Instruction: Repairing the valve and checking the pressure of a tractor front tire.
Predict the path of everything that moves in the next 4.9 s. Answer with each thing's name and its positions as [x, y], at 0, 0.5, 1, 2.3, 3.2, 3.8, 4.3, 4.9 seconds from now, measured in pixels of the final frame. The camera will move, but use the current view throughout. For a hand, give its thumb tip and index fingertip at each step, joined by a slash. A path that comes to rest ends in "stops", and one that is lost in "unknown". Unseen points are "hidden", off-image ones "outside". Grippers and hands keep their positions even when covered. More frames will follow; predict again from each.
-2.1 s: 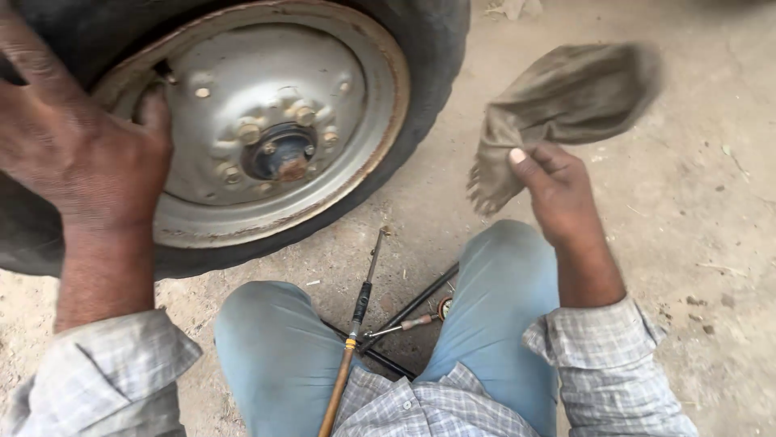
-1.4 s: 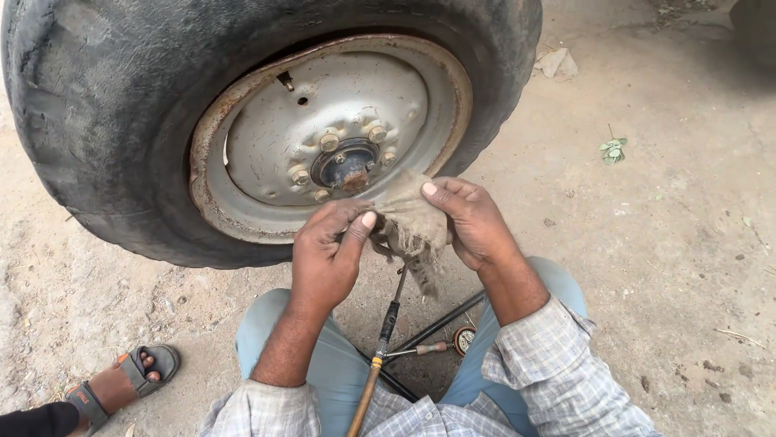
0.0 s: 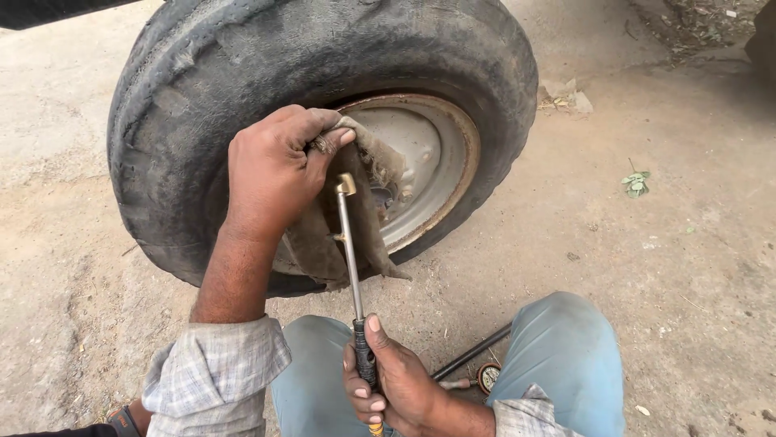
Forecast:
dirty brown rag: [346, 194] [327, 231] [363, 250] [338, 199] [339, 188] [339, 187] [317, 208] [318, 207]
air inflator chuck with black grip and yellow hose: [361, 330] [345, 320] [352, 318] [342, 289] [343, 290] [343, 290] [351, 274] [359, 271]
left hand: [347, 130]/[335, 118] [233, 157]/[217, 164] [367, 209]/[359, 204] [324, 136]/[244, 81] [327, 135]/[244, 80] [322, 137]/[247, 80] [304, 126]/[247, 87] [309, 130]/[253, 86]
right hand: [377, 317]/[351, 368] [364, 302]/[339, 353] [369, 300]/[345, 349] [358, 274]/[332, 318] [360, 279]/[344, 322] [359, 277]/[343, 322] [368, 258]/[359, 303] [373, 256]/[367, 299]

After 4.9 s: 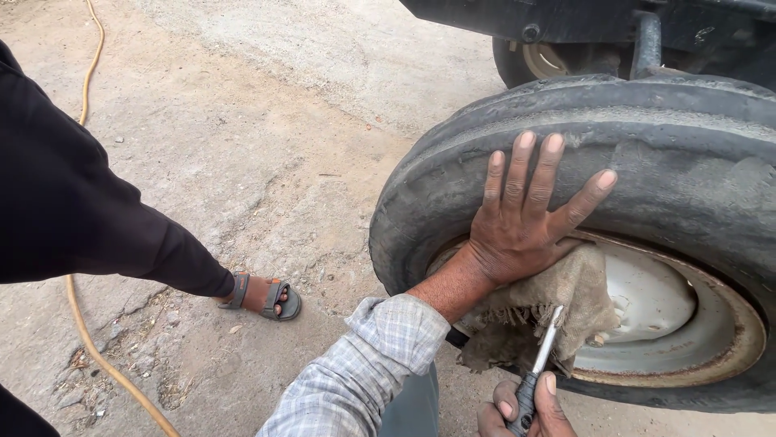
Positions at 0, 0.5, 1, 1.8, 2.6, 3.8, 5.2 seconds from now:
dirty brown rag: [548, 303] [562, 304] [566, 306] [571, 305] [594, 309] [606, 318] [617, 324]
left hand: [603, 238]/[606, 181] [609, 237]/[613, 183] [609, 242]/[617, 185] [616, 242]/[613, 180] [621, 249]/[619, 176] [610, 258]/[617, 186] [615, 254]/[609, 195]
right hand: [548, 378]/[516, 413] [551, 376]/[510, 403] [555, 380]/[514, 406] [538, 381]/[493, 407] [536, 378]/[499, 408] [534, 376]/[505, 410] [547, 376]/[509, 409]

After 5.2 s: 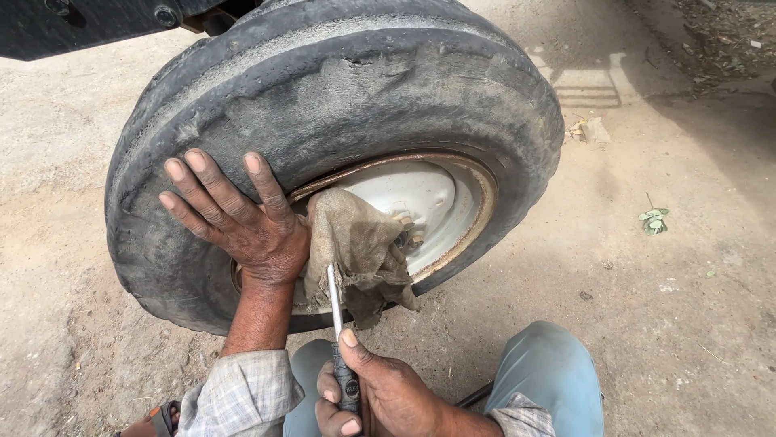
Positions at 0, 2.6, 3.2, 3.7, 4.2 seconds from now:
dirty brown rag: [358, 252] hidden hidden [358, 263] [364, 276]

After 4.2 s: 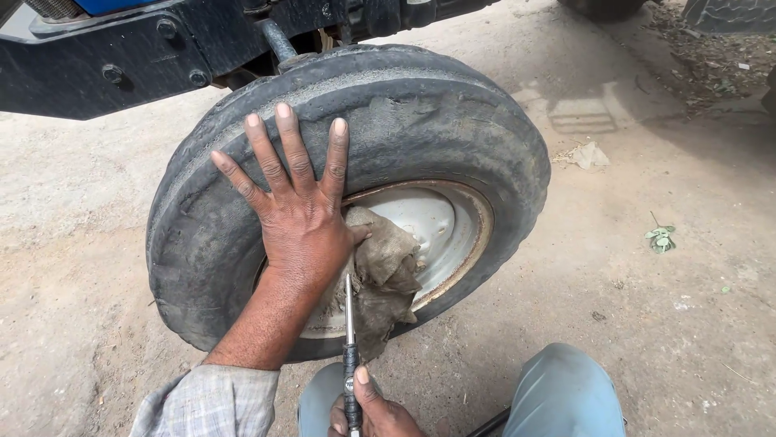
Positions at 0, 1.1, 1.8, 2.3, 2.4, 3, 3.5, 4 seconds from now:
dirty brown rag: [382, 269] [347, 284] [365, 274] [361, 281] [365, 283] [376, 274] [384, 266] [391, 261]
air inflator chuck with black grip and yellow hose: [350, 352] [353, 354] [361, 360] [357, 357] [359, 356] [364, 354] [367, 356] [362, 362]
left hand: [357, 207]/[341, 121] [317, 189]/[306, 153] [348, 219]/[304, 136] [329, 200]/[299, 149] [350, 214]/[303, 141] [365, 233]/[292, 142] [365, 237]/[286, 153] [363, 234]/[278, 154]
right hand: [367, 370]/[346, 425] [371, 359]/[354, 425] [380, 370]/[360, 432] [377, 362]/[360, 424] [379, 356]/[355, 416] [381, 354]/[367, 414] [384, 358]/[369, 414] [378, 365]/[366, 421]

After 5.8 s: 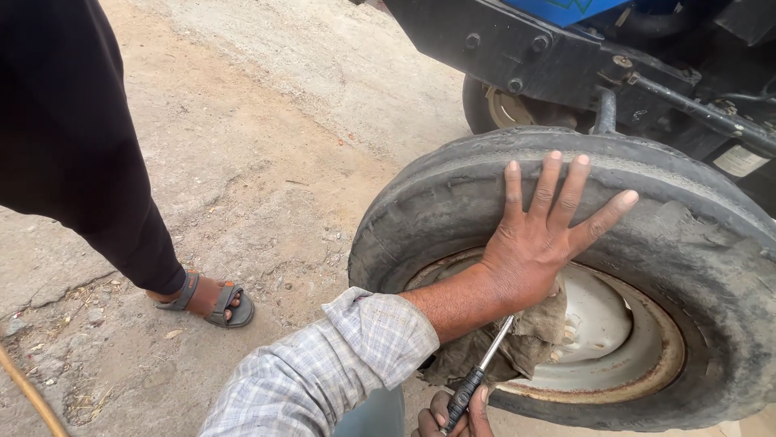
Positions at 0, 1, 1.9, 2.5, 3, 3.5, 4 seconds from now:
dirty brown rag: [524, 334] [530, 332] [564, 333] [573, 344] [576, 340] [568, 344] [560, 330]
left hand: [572, 254]/[629, 202] [546, 223]/[616, 219] [577, 296]/[646, 204] [566, 298]/[606, 199] [584, 299]/[609, 193] [572, 273]/[638, 208] [575, 287]/[652, 202]

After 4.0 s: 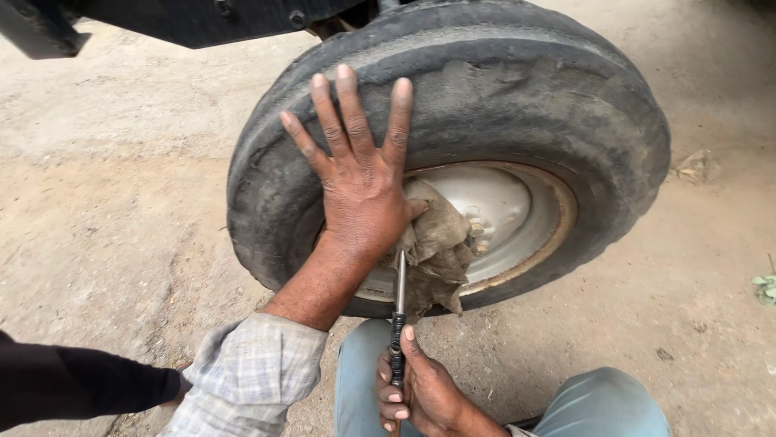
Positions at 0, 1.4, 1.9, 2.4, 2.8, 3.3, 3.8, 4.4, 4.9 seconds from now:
dirty brown rag: [434, 243] [421, 251] [429, 240] [429, 251] [439, 274] [444, 266] [432, 262] [428, 257] [430, 263]
air inflator chuck with black grip and yellow hose: [398, 324] [402, 326] [408, 325] [406, 330] [449, 349] [453, 349] [406, 340] stops
left hand: [428, 193]/[399, 85] [401, 171]/[402, 96] [427, 201]/[392, 86] [426, 212]/[388, 85] [405, 196]/[404, 196] [402, 180]/[420, 193] [418, 212]/[398, 190] [431, 214]/[399, 196] [432, 213]/[401, 197]
right hand: [415, 327]/[388, 378] [417, 324]/[391, 370] [423, 323]/[403, 373] [427, 331]/[402, 383] [468, 351]/[433, 399] [473, 358]/[436, 407] [424, 341]/[398, 395] stops

